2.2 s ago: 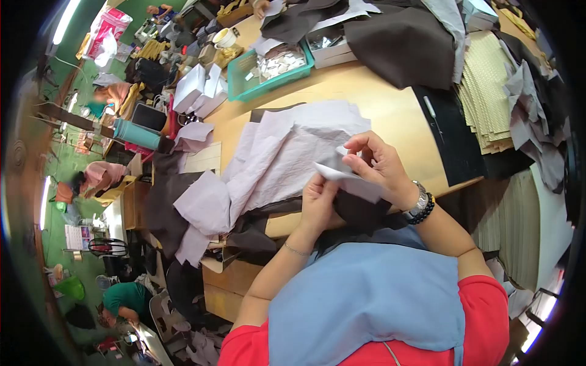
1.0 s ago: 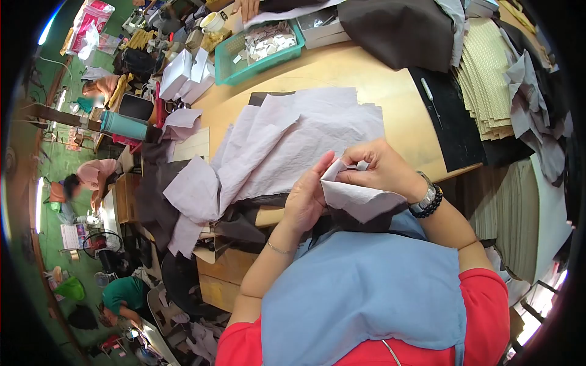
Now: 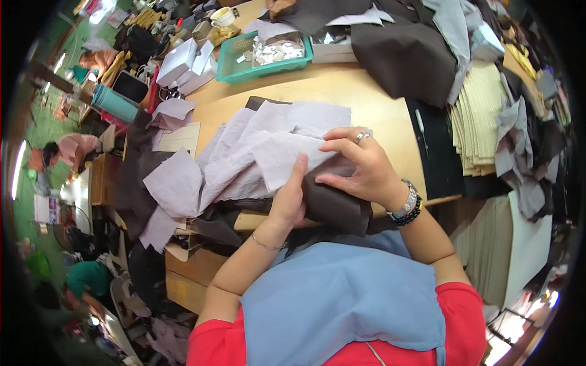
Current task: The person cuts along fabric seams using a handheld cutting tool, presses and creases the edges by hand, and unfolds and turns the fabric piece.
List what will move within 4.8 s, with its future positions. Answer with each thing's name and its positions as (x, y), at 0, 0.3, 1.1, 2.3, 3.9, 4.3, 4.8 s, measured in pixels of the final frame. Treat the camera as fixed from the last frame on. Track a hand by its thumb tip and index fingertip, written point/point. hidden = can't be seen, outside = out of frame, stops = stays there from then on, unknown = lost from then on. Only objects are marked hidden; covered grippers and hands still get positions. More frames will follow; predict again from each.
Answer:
lavender and dark brown fabric piece: (307, 165) (311, 151) (331, 179) (337, 166) hidden (189, 212) (265, 148)
left hand: (302, 160)/(309, 151) (329, 172)/(320, 147) (333, 154)/(347, 152) (318, 148)/(319, 145) unknown
right hand: (325, 175)/(328, 148) (339, 142)/(333, 131) (334, 158)/(336, 159) (351, 149)/(350, 123) unknown

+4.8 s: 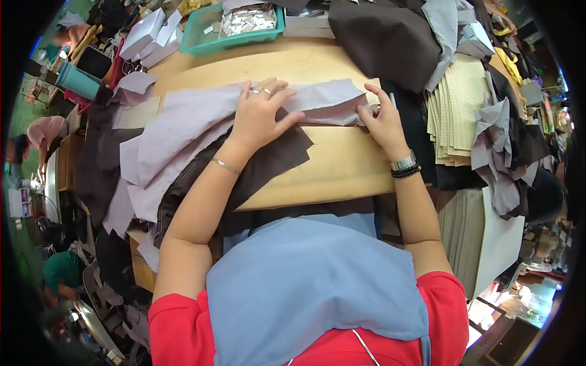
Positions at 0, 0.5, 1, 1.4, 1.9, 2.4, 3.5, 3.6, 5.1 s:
lavender and dark brown fabric piece: (224, 124) (257, 137) (266, 140) (270, 130) (273, 132) (273, 135) (254, 146) (258, 146) (277, 137)
left hand: (293, 112)/(286, 87) (280, 98)/(275, 84) (278, 98)/(277, 93) (280, 79)/(271, 79) (281, 81)/(271, 80) (277, 87)/(271, 91) (257, 108)/(248, 109) (262, 107)/(252, 108) (281, 107)/(278, 102)
right hand: (359, 109)/(364, 88) (335, 110)/(329, 100) (293, 122)/(306, 101) (304, 128)/(320, 107) (298, 134)/(305, 114) (280, 152)/(285, 134) (318, 92)/(324, 92) (317, 91)/(324, 86) (347, 113)/(343, 107)

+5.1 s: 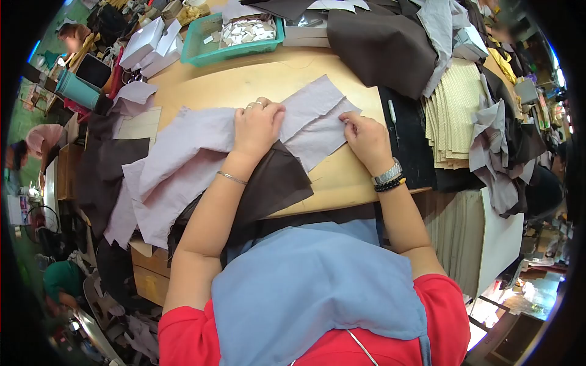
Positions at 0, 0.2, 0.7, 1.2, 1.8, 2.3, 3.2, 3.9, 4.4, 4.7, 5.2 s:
lavender and dark brown fabric piece: (279, 146) (245, 147) (231, 163) (257, 137) (251, 144) (251, 144) (250, 143) (250, 144) (250, 144) (250, 144) (243, 151)
gray-green handled cutting tool: (393, 115) (393, 115) (393, 115) (392, 115) (357, 104) (345, 106) (363, 90) (360, 89) (359, 91) (369, 87) (362, 109)
left hand: (283, 117)/(279, 112) (305, 141)/(295, 117) (309, 165)/(296, 120) (323, 141)/(319, 108) (321, 145)/(319, 105) unknown
right hand: (347, 122)/(344, 116) (346, 128)/(344, 121) outside (394, 121)/(404, 117) (340, 113)/(345, 103) (330, 114)/(335, 107) (356, 95)/(360, 91) (347, 97)/(352, 90) (351, 97)/(354, 89) (362, 92)/(365, 86) (350, 111)/(355, 104)

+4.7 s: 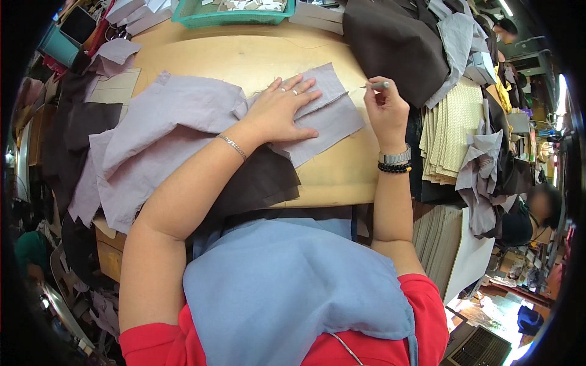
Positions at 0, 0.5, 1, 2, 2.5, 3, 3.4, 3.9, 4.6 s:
lavender and dark brown fabric piece: (233, 124) (225, 130) hidden hidden hidden hidden hidden hidden (206, 140)
gray-green handled cutting tool: (376, 85) (365, 107) (354, 103) (350, 109) (342, 111) (346, 112) (340, 112) (334, 112) (326, 113)
left hand: (312, 134)/(318, 93) (297, 149)/(303, 103) unknown
right hand: (368, 89)/(373, 84) (353, 107)/(359, 100) (339, 106)/(346, 99) (336, 110)/(345, 105) (326, 113)/(335, 106) (331, 117)/(335, 110) (326, 113)/(334, 107) (318, 116)/(327, 110) (312, 117)/(316, 112)

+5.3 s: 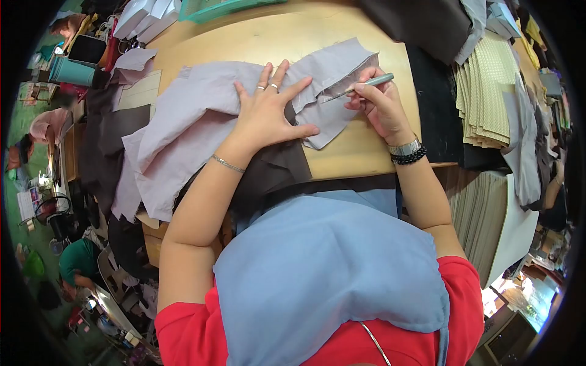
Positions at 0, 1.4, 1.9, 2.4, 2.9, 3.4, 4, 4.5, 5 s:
lavender and dark brown fabric piece: (235, 121) hidden hidden hidden (236, 121) (236, 121) (235, 122) (239, 120) (280, 115)
gray-green handled cutting tool: (369, 83) (346, 88) (340, 85) (342, 85) (362, 87) (351, 91) (343, 92) (391, 68) (409, 73)
right hand: (359, 83)/(363, 79) (330, 94)/(334, 88) (324, 92)/(327, 88) (327, 92)/(330, 89) (350, 90)/(350, 87) (335, 95)/(339, 89) (326, 97)/(331, 93) (379, 72)/(374, 66) (368, 80)/(373, 68)

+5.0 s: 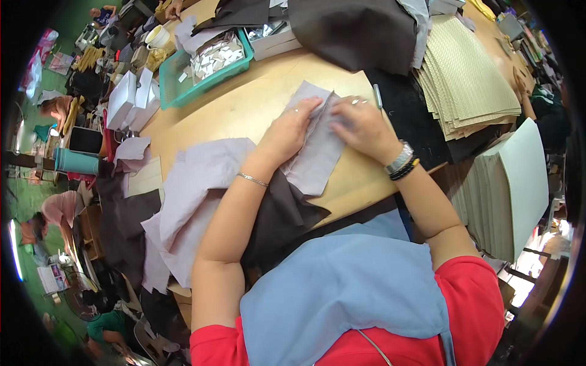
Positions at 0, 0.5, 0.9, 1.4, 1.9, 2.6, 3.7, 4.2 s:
lavender and dark brown fabric piece: (272, 178) (266, 179) (264, 181) (265, 180) (266, 180) (266, 180) (259, 182) (256, 185)
left hand: (306, 121)/(317, 101) (294, 128)/(302, 112) (294, 129)/(304, 116) (294, 130)/(307, 118) (293, 130)/(306, 120) (294, 130)/(309, 119) (282, 151)/(296, 143) (278, 154)/(290, 145)
right hand: (337, 124)/(339, 111) (321, 131)/(318, 117) (321, 131)/(315, 115) (321, 130)/(318, 116) (319, 131)/(316, 116) (319, 128)/(319, 105) (317, 136)/(312, 122) (312, 152)/(303, 138)

